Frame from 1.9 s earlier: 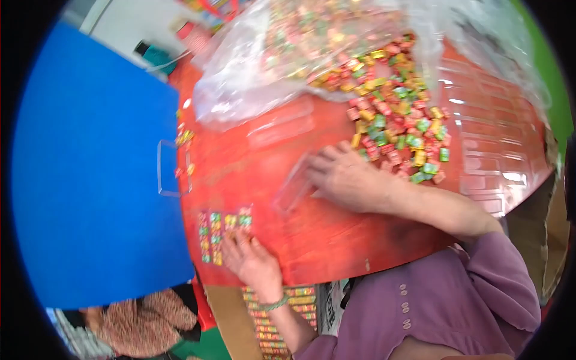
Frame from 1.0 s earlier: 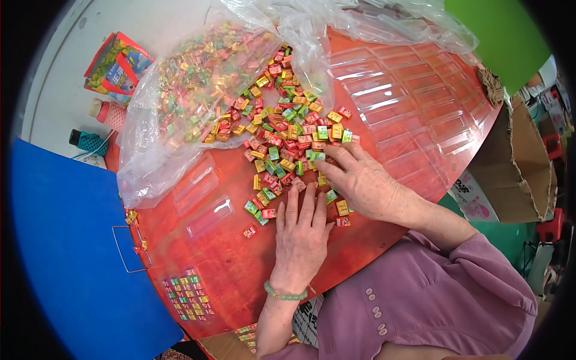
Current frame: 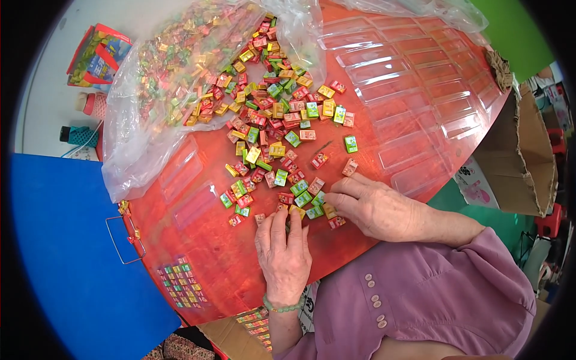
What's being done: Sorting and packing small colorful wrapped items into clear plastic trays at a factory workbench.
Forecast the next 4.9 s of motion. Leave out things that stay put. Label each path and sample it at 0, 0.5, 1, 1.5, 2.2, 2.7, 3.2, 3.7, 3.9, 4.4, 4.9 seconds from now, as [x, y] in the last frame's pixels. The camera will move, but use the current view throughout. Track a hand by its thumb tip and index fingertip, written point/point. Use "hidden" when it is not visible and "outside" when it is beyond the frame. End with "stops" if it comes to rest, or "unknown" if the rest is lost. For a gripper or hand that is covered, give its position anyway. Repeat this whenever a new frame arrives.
row of wrapped candies, mostly yellow and green: hidden hidden hidden hidden hidden hidden hidden [290, 224] [292, 224] [303, 234] [304, 237]
left hand: [303, 230]/[295, 210] [299, 243]/[293, 226] [304, 238]/[294, 223] [314, 248]/[299, 231] [304, 239]/[293, 231] [275, 261]/[262, 259] [300, 251]/[279, 238] [289, 241]/[276, 222] [296, 236]/[280, 215] [305, 244]/[292, 229] [305, 251]/[290, 234]
right hand: [345, 214]/[329, 196] [337, 227]/[325, 210] [330, 224]/[312, 206] [330, 222]/[315, 207] [333, 223]/[317, 210] [335, 219]/[317, 207] [319, 234]/[311, 209] [308, 230]/[295, 212] [311, 225]/[303, 215] [320, 234]/[305, 218] [324, 234]/[308, 221]

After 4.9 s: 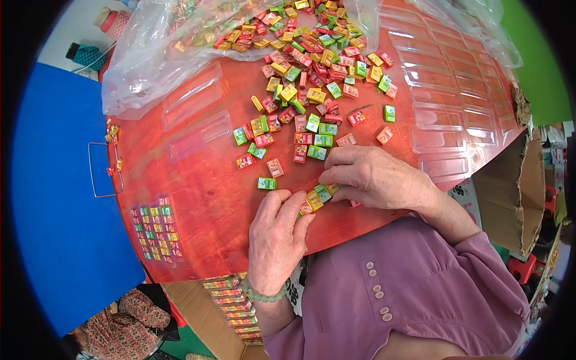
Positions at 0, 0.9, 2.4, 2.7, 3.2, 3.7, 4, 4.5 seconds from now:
row of wrapped candies, mostly yellow and green: [315, 200] [314, 206] [320, 204] [325, 205] [314, 207] [205, 143] [204, 133] [204, 136]
left hand: [310, 217]/[301, 193] [311, 224]/[298, 204] [317, 227]/[301, 204] [323, 221]/[309, 198] [312, 220]/[300, 202] [202, 158]/[192, 140] [199, 148]/[193, 130] [200, 149]/[190, 132]
right hand: [338, 201]/[324, 182] [335, 215]/[314, 192] [348, 200]/[333, 175] [351, 201]/[330, 184] [337, 207]/[326, 190] [230, 137]/[227, 127] [224, 132]/[224, 120] [224, 135]/[222, 119]

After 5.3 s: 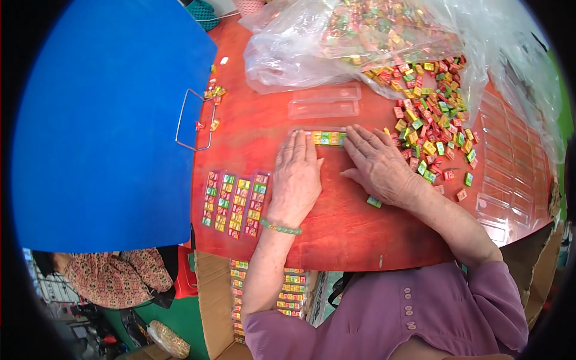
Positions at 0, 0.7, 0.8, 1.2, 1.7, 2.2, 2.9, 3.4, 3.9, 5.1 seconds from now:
clear plastic tray: [326, 138] [334, 146] [333, 150] [276, 185] [260, 199] [260, 213] [239, 209] [237, 214] [223, 205] [206, 199]
row of wrapped candies, mostly yellow and green: [326, 139] [334, 146] [333, 150] [276, 185] [260, 199] [259, 214] [238, 210] [236, 215] [221, 205] [205, 199]
candy-filled tray: [256, 205] [256, 205] [256, 205] [256, 205] [257, 212] [258, 218] hidden hidden hidden hidden
left hand: [318, 160]/[306, 135] [328, 162]/[321, 134] [329, 167]/[321, 140] [278, 201]/[259, 182] [269, 216]/[243, 205] [258, 241]/[237, 233] [235, 233]/[219, 231] [237, 235]/[221, 234] [221, 225]/[207, 226] [224, 211]/[187, 215]
right hand: [347, 173]/[347, 139] [353, 164]/[347, 141] [353, 166]/[347, 144] [353, 173]/[349, 154] [271, 182]/[271, 166] [268, 182]/[269, 170] [240, 179]/[248, 172] [238, 185]/[247, 179] [224, 181]/[236, 176] [199, 170]/[215, 163]

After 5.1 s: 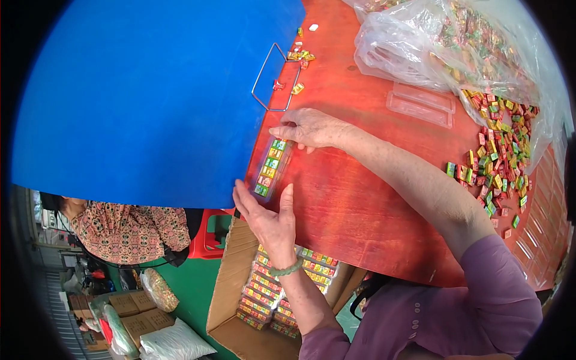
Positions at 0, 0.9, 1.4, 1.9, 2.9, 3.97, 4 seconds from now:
clear plastic tray: [271, 167] [265, 163] [268, 167] [260, 161] stops
row of wrapped candies, mostly yellow and green: [271, 167] [265, 163] [268, 167] [259, 160] stops
clear plastic tray: [420, 112] [420, 112] [420, 112] [411, 111] [405, 140] stops
left hand: [286, 185]/[238, 179] [279, 184]/[233, 184] [282, 202]/[240, 203] [257, 198]/[222, 194] [327, 208]/[316, 193] [428, 206]/[431, 172] [431, 212]/[436, 178]
right hand: [267, 132]/[283, 129] [277, 123]/[288, 123] [360, 67]/[362, 76] [418, 97]/[421, 106] [452, 206]/[458, 197] [478, 218]/[479, 205] [478, 220]/[479, 206]

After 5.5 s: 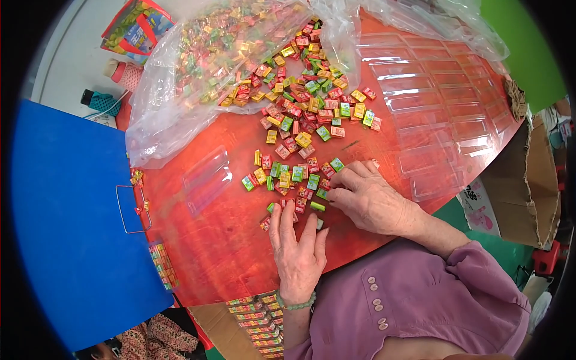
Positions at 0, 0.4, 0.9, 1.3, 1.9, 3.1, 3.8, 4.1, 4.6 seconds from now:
left hand: [321, 230]/[312, 215] [304, 239]/[289, 228] [300, 235]/[284, 224] [300, 223]/[284, 208] [294, 222]/[281, 207] [295, 243]/[279, 231] [304, 247]/[286, 229] [313, 243]/[296, 219] [313, 242]/[302, 227]
right hand: [342, 205]/[330, 195] [333, 217]/[319, 206] [327, 225]/[313, 216] [329, 225]/[310, 215] [321, 239]/[309, 224] [318, 240]/[307, 224] [323, 239]/[309, 221] [334, 227]/[317, 212] [329, 216]/[320, 199]

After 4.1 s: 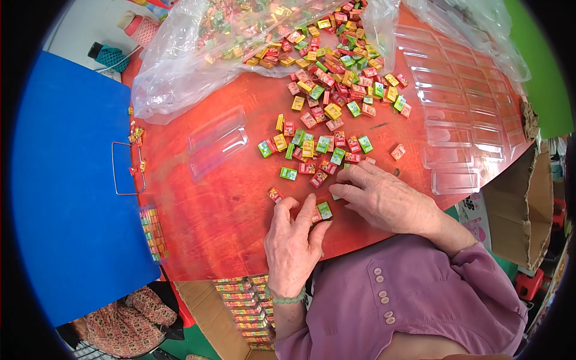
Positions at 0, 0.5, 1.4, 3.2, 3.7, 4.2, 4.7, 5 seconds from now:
row of wrapped candies, red and green: [316, 214] [314, 215] [308, 221] [323, 216] [327, 215] [328, 218] [314, 214] [240, 178]
left hand: [324, 224]/[311, 195] [324, 223]/[315, 205] [315, 228]/[307, 210] [321, 228]/[314, 207] [323, 227]/[315, 207] [325, 229]/[318, 209] [312, 223]/[305, 206] [241, 190]/[230, 172]
right hand: [349, 209]/[335, 191] [346, 196]/[339, 177] [336, 213]/[327, 199] [385, 169]/[383, 149] [363, 214]/[350, 195] [347, 223]/[340, 206] [334, 214]/[325, 201] [261, 173]/[258, 163]

